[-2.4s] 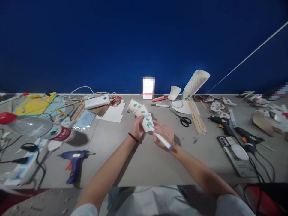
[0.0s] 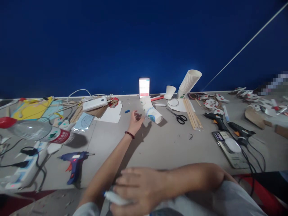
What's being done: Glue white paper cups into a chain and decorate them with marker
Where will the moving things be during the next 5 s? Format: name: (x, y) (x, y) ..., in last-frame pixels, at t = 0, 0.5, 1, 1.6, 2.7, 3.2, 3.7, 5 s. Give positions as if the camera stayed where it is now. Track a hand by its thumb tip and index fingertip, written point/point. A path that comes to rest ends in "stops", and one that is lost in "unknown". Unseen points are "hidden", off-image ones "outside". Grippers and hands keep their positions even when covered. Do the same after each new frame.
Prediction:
chain of white paper cups: (150, 110) (156, 108) (156, 108) (147, 113) (138, 119) stops
white and blue marker: (116, 199) (233, 111) (184, 121) (157, 127) (159, 135) stops
left hand: (144, 115)/(137, 111) (123, 107)/(123, 105) (140, 119)/(137, 117) (142, 120)/(143, 118) (141, 120)/(145, 121) stops
right hand: (131, 165)/(123, 156) (219, 110)/(227, 99) unknown

